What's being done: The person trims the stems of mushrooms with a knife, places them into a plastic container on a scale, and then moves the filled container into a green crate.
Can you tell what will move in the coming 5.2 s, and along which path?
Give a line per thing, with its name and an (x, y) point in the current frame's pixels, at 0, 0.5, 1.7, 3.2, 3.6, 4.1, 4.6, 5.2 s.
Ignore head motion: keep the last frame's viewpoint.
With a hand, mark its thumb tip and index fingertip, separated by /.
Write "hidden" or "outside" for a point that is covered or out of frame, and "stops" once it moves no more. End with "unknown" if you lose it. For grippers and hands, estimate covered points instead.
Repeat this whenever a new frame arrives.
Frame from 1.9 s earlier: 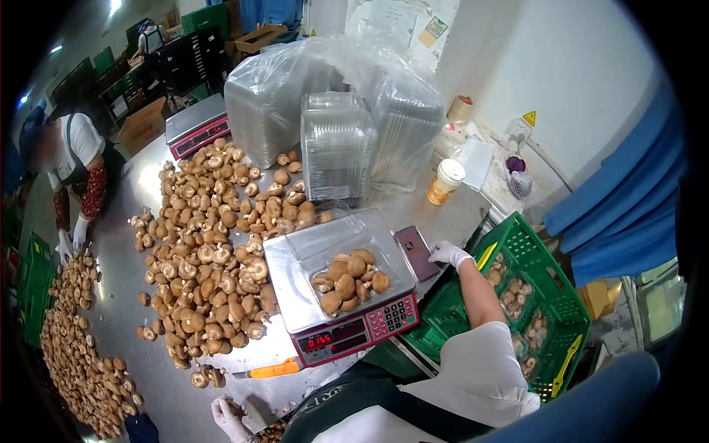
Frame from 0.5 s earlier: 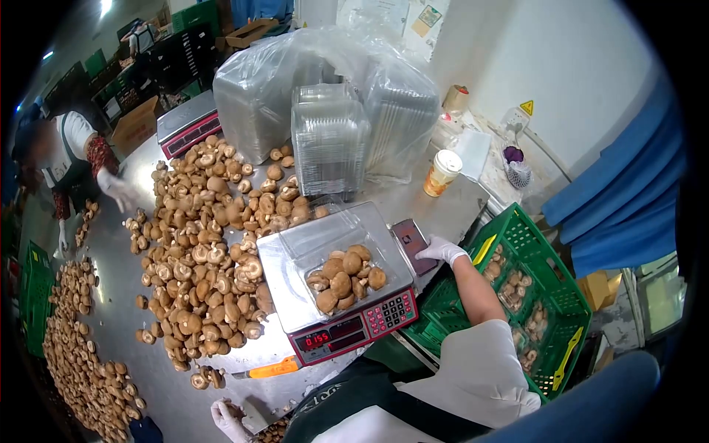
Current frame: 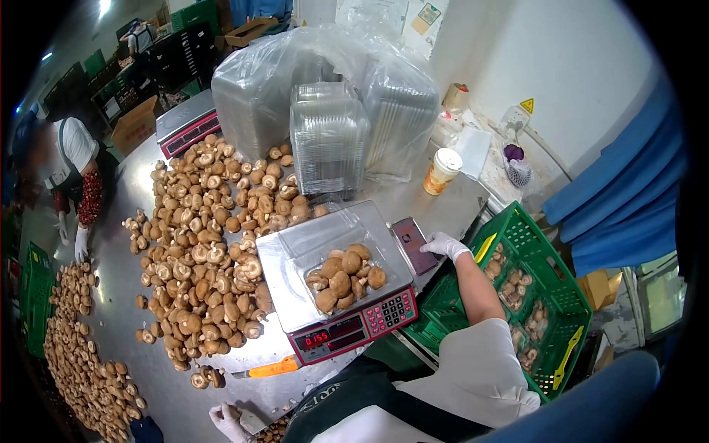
small bunch of brown mushrooms: (207, 378) (207, 378) (207, 378) (207, 378) (207, 378) (209, 377) (207, 371) (240, 401)
left hand: (220, 403)/(222, 408) (227, 406)/(224, 408) (224, 405)/(224, 408) (222, 408)/(225, 409) (216, 401)/(220, 405) (209, 380)/(196, 372) (203, 371)/(197, 368) (227, 400)/(227, 383)
right hand: (420, 251)/(426, 245) (416, 252)/(427, 241) (420, 252)/(427, 243) (432, 227)/(430, 228) (370, 276)/(365, 273) (219, 363)/(208, 357) (224, 355)/(217, 345) (250, 384)/(239, 367)

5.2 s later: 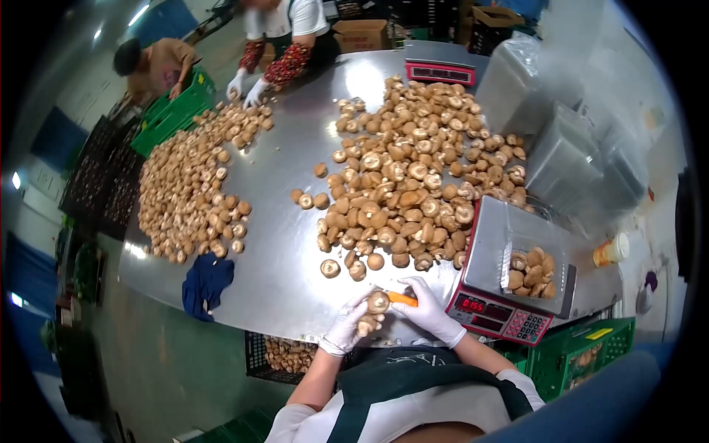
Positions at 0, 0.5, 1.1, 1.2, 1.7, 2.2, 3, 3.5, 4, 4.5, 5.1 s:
orange-handled knife: (401, 299) (387, 322) (399, 322) (394, 329) (400, 309) (398, 301) (404, 304) stops
clear plastic clamshell container: (531, 272) (531, 272) (531, 272) (531, 272) (531, 272) (531, 272) (531, 272) (531, 272) (528, 270) (526, 270) (497, 279)
small bunch of brown mushrooms: (372, 311) (342, 338) (335, 347) (340, 348) (345, 352) (370, 324) (434, 284) (398, 284) hidden hidden hidden
left hand: (366, 303)/(374, 288) (343, 337)/(336, 323) (330, 346)/(326, 332) (326, 339)/(336, 331) (326, 334)/(358, 337) (383, 335)/(369, 309) (440, 284)/(441, 268) (408, 290)/(404, 270) (405, 291)/(410, 270) (481, 296)/(481, 276) (457, 291)/(458, 279)
right hand: (397, 304)/(399, 283) (381, 334)/(377, 318) (394, 335)/(393, 324) (389, 339)/(386, 328) (396, 321)/(393, 311) (393, 322)/(389, 301) (550, 287)/(566, 269) (577, 286)/(584, 274) (576, 240)/(573, 235) (558, 287)/(560, 277) (516, 322)/(523, 315)

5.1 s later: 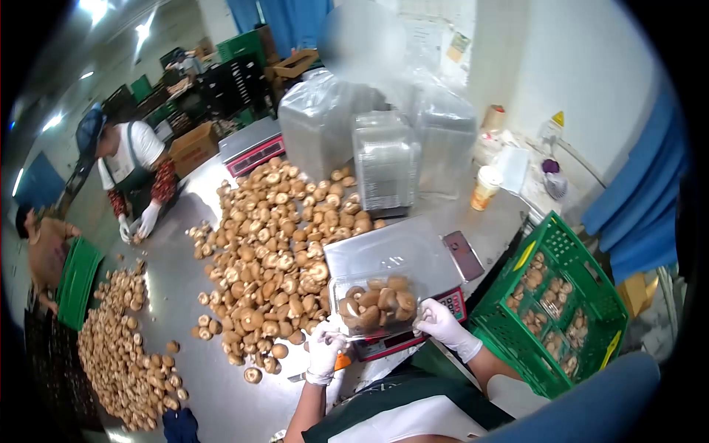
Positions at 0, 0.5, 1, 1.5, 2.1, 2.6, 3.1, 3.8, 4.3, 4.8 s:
clear plastic clamshell container: (376, 303) (376, 337) (579, 297) (617, 339) (590, 335) (595, 320) hidden hidden hidden hidden
clear plastic clamshell container: hidden hidden hidden hidden hidden hidden (382, 149) (383, 161) (391, 282) (400, 284)
left hand: (343, 338)/(336, 329) (352, 348)/(356, 337) (388, 353)/(384, 323) (349, 328)/(342, 311) (368, 308)/(362, 294) (342, 326)/(335, 314) (279, 400)/(264, 393) (265, 400)/(251, 395) (272, 323)/(254, 309) (290, 377)/(280, 366)
right hand: (417, 323)/(419, 314) (418, 332)/(416, 309) (579, 308)/(581, 306) (605, 345)/(621, 352) (593, 338)/(599, 337) (588, 285)/(591, 277) (390, 165)/(387, 158) (392, 157)/(390, 159) (388, 327)/(381, 316) (286, 340)/(272, 323)

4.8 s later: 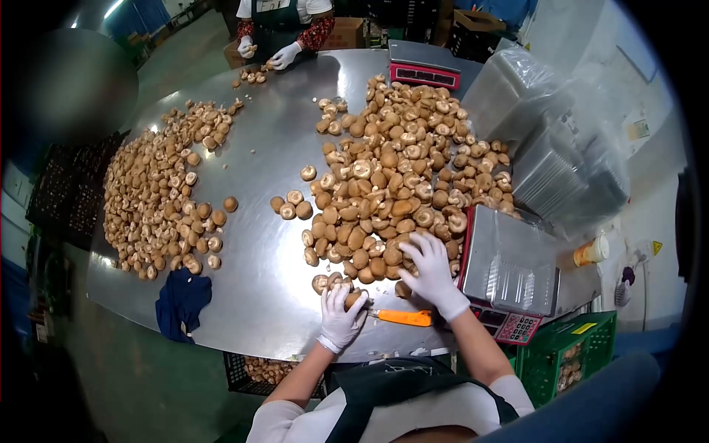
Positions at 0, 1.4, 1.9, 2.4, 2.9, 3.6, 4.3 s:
handful of brown mushrooms: (408, 266) (389, 285) (522, 270) (531, 277) (534, 295) (522, 283) (522, 283)
brown mushroom: (353, 300) (345, 288) (359, 274) (376, 279) (509, 291) (513, 296) (513, 296)
pair of brown mushrooms: hidden hidden hidden hidden hidden (351, 354) (402, 363)
left hand: (366, 310)/(368, 294) (356, 305)/(362, 288) (370, 303)/(372, 281) (409, 287)/(406, 273) (521, 315)/(539, 277) (358, 361)/(345, 340) (407, 353)/(411, 337)
right hand: (404, 274)/(404, 249) (397, 273)/(380, 269) (526, 289)/(532, 262) (555, 290)/(555, 264) (563, 322)/(557, 297) (412, 340)/(408, 331) (455, 333)/(451, 327)

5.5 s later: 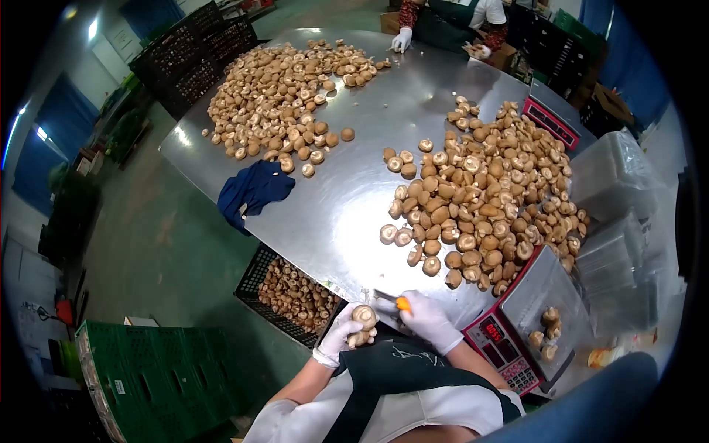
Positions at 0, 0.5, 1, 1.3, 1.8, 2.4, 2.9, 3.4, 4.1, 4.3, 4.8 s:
orange-handled knife: (402, 303) (423, 303) (429, 297) (425, 296) (409, 315) (421, 307) (428, 307) stops
pair of brown mushrooms: (362, 326) (377, 310) (407, 301) (377, 297) (387, 295) (377, 290) (430, 314) (551, 320) (552, 332) stops
small bunch of brown mushrooms: hidden hidden hidden hidden hidden hidden hidden hidden (425, 252) (428, 253) (407, 246)
few brown mushrooms: hidden hidden hidden hidden hidden hidden hidden hidden (457, 266) (458, 266) (436, 296)
left hand: (361, 324)/(369, 310) (377, 302)/(385, 295) (416, 309)/(415, 290) (375, 279)/(383, 281) (374, 273)/(388, 283) (366, 273)/(384, 269) (432, 322)/(444, 298) (434, 322)/(448, 305) (437, 275)/(443, 246) (439, 276)/(444, 254) (411, 224)/(425, 231)
right hand: (402, 315)/(401, 304) (421, 312)/(421, 295) (430, 314)/(430, 298) (430, 309)/(433, 295) (412, 322)/(416, 309) (425, 318)/(428, 304) (446, 301)/(425, 295) (549, 324)/(566, 314) (449, 270)/(457, 261) (449, 267)/(457, 257) (433, 298)/(439, 281)

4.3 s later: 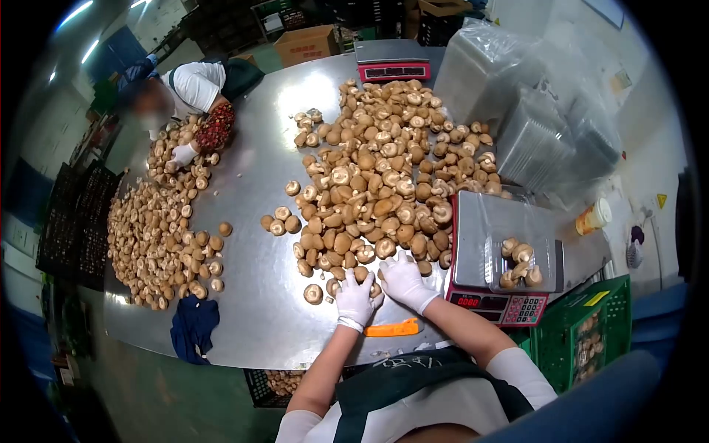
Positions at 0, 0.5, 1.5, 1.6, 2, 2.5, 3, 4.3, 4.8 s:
small bunch of brown mushrooms: (360, 280) (335, 293) (385, 301) (387, 304) (436, 327) (510, 260) (512, 263) hidden hidden
few brown mushrooms: (395, 267) (394, 309) (527, 258) (519, 257) (519, 257) (519, 257) (519, 257) hidden hidden
brown mushroom: hidden (408, 265) (408, 265) (408, 265) (408, 265) (408, 265) (408, 265) (524, 247) (533, 258)
brown mushroom: hidden hidden hidden hidden hidden hidden hidden (345, 262) (416, 296)
left hand: (381, 295)/(372, 274) (320, 278)/(338, 272) (375, 284)/(398, 282) (380, 286)/(401, 284) (451, 341)/(448, 310) (353, 323)/(349, 310) (244, 388)/(249, 385) (354, 270)/(352, 257) (418, 310)/(403, 280)
right hand: (385, 281)/(386, 267) (388, 321)/(383, 302) (539, 260)/(546, 241) (543, 262)/(551, 242) (443, 343)/(444, 297) (505, 274)/(516, 245) (405, 307)/(404, 292) (521, 263)/(530, 234) (469, 317)/(468, 297)

